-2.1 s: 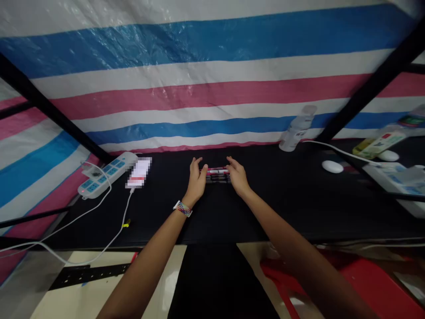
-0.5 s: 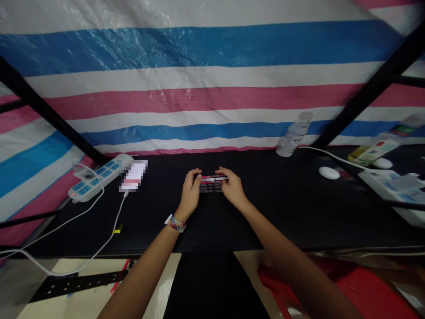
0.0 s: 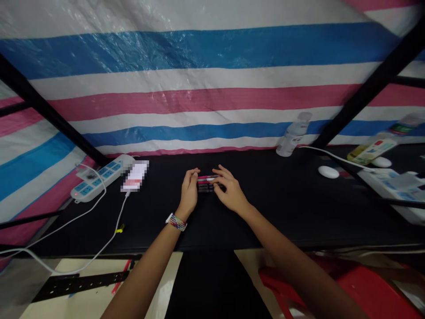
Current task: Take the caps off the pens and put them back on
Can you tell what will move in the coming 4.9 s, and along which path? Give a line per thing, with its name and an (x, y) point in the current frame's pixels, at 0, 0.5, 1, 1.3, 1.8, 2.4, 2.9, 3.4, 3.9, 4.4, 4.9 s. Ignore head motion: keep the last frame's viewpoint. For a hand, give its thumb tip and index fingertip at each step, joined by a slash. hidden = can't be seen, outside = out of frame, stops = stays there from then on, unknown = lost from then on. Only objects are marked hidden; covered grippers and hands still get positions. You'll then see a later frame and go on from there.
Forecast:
black pen: (209, 191) (209, 196) (212, 175) (212, 157) (210, 157) (213, 158) stops
left hand: (195, 172)/(200, 172) (191, 171)/(197, 172) (208, 171)/(210, 174) (202, 158)/(204, 159) (202, 160)/(202, 164) (202, 160)/(203, 160) (202, 161)/(201, 162) (196, 158)/(198, 163) (201, 161)/(201, 162) (202, 160)/(204, 160) (205, 162)/(208, 163)
right hand: (215, 185)/(210, 185) (211, 199)/(207, 199) (215, 175)/(211, 175) (218, 154)/(219, 157) (219, 159)/(219, 158) (220, 159)/(221, 158) (218, 159)/(220, 158) (216, 159)/(219, 159) (218, 158)/(220, 158) stops

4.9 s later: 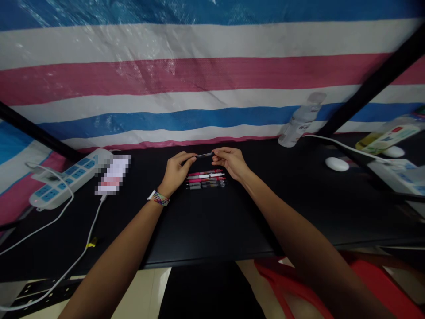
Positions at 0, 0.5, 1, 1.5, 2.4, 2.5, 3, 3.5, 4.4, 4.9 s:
black pen: (204, 155) (203, 155) (203, 152) (202, 153) (189, 150) (188, 149) (188, 151) (202, 152) stops
left hand: (196, 157)/(200, 157) (193, 151)/(194, 163) (194, 154)/(191, 154) (190, 152)/(189, 158) (183, 152)/(183, 149) (183, 152)/(183, 148) (183, 152)/(182, 149) (191, 155)/(191, 152) (193, 157)/(187, 141) (189, 152)/(190, 153)
right hand: (211, 149)/(213, 151) (211, 149)/(212, 149) (214, 147)/(215, 148) (215, 147)/(216, 147) (223, 145)/(224, 144) (224, 145)/(224, 145) (224, 144)/(225, 145) (215, 147)/(217, 149) stops

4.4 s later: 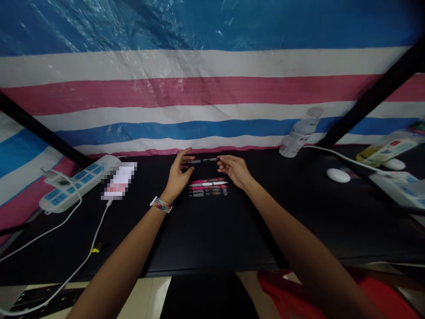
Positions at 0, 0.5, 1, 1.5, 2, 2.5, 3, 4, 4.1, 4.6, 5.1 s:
translucent pen cap: (214, 159) (214, 159) (215, 159) (221, 157) (223, 157) (224, 155) (223, 153) (223, 154) (223, 154) (220, 156) (212, 159)
left hand: (197, 165)/(191, 149) (193, 160)/(194, 160) (196, 162)/(196, 162) (196, 161)/(194, 158) (197, 162)/(197, 159) (198, 162)/(197, 160) (198, 162)/(197, 160) (198, 163)/(198, 161) (198, 163)/(197, 161) (196, 162)/(196, 162) (192, 159)/(192, 164)
right hand: (217, 155)/(218, 157) (217, 156)/(217, 157) (217, 155)/(218, 156) (225, 152)/(216, 152) (224, 151)/(219, 151) (223, 152)/(221, 151) (221, 156)/(220, 150) (225, 151)/(223, 148) (221, 154)/(223, 149) (223, 151)/(220, 153) (215, 157)/(216, 156)

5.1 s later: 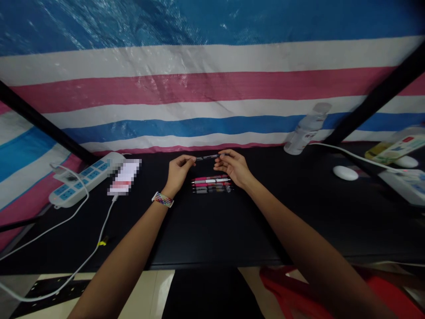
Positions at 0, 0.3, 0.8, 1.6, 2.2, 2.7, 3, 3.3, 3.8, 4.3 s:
black pen: (206, 158) (211, 164) (210, 174) (209, 176) (195, 178) stops
black pen: (212, 191) (212, 191) (212, 191) (212, 191) (212, 191) (212, 191) (212, 191) (212, 191) (212, 191) (204, 194)
translucent pen cap: (215, 156) (217, 163) (217, 174) stops
left hand: (196, 157)/(196, 161) (204, 165)/(204, 164) (204, 173)/(205, 174) (203, 171)/(205, 174) (193, 158)/(197, 160) (198, 159)/(202, 163) (198, 155)/(198, 170) (186, 152)/(193, 165) (173, 149)/(184, 170) (171, 149)/(188, 163)
right hand: (218, 154)/(220, 154) (218, 159)/(220, 162) (219, 171)/(218, 173) (218, 168)/(215, 172) (219, 160)/(215, 163) (217, 161)/(212, 165) (216, 163)/(211, 168) (203, 182)/(203, 188) (200, 196)/(201, 194) (200, 197)/(205, 195)

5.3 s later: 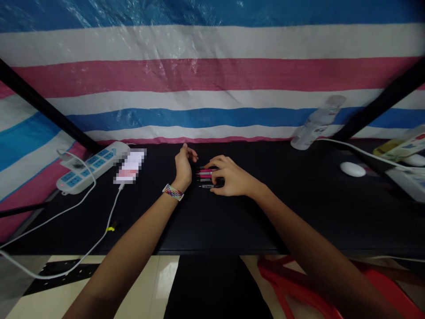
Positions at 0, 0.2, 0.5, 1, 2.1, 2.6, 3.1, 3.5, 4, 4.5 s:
black pen: (209, 187) (209, 185) (215, 162) (219, 155) (217, 153) (214, 153) (215, 150) (214, 150) (214, 151) (199, 147)
translucent pen cap: hidden hidden hidden (226, 155) (224, 152) (222, 152) (223, 150) (224, 150) (223, 150) (226, 146)
left hand: (182, 140)/(194, 154) (183, 139)/(194, 154) (199, 142)/(208, 155) (210, 153)/(210, 156) (208, 153)/(208, 151) (206, 147)/(205, 159) (207, 148)/(203, 153) (206, 147)/(202, 151) (205, 147)/(200, 154) (195, 145)/(194, 146)
right hand: (212, 190)/(217, 187) (211, 188)/(217, 188) (215, 168)/(219, 167) (229, 151)/(228, 154) (227, 148)/(226, 150) (225, 150)/(224, 150) (226, 148)/(226, 149) (227, 147)/(228, 148) (227, 147)/(228, 148) (235, 144)/(235, 144)

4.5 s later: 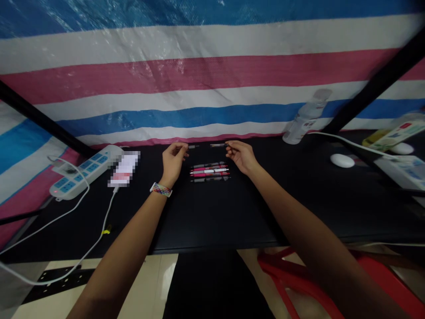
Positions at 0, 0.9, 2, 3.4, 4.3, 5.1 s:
black pen: (193, 147) (193, 147) (208, 150) (205, 148) (207, 146) (209, 148)
left hand: (188, 145)/(187, 147) (189, 147)/(187, 146) (196, 147)/(195, 146) (198, 152)/(197, 148) stops
right hand: (227, 143)/(227, 143) (234, 142)/(233, 141) (222, 146)/(221, 146) (228, 141)/(217, 143) (226, 140)/(220, 139) (227, 144)/(224, 139)

